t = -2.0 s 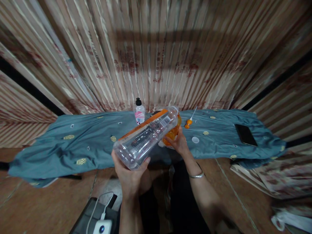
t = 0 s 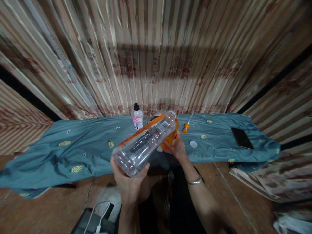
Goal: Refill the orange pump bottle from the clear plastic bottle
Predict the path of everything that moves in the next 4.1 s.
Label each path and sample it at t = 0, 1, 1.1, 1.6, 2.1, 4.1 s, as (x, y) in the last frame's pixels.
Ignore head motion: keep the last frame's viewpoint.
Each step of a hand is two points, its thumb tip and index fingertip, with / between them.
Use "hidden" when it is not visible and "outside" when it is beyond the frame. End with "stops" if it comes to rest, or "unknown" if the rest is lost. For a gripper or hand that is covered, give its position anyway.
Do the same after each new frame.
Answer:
left hand: (148, 161)/(121, 149) (147, 160)/(119, 147) (147, 160)/(120, 147) (147, 157)/(122, 145) (147, 156)/(120, 143) (143, 157)/(118, 143)

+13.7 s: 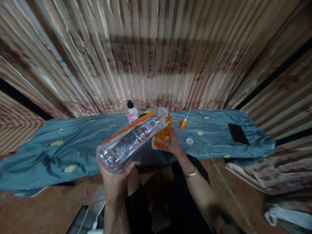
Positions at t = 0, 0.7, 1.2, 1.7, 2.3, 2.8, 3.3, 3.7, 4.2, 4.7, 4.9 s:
left hand: (136, 159)/(108, 144) (137, 159)/(107, 143) (137, 159)/(107, 144) (137, 159)/(107, 143) (138, 159)/(109, 142) (136, 158)/(106, 143) (137, 158)/(108, 142) (136, 158)/(118, 147) (136, 159)/(115, 144) stops

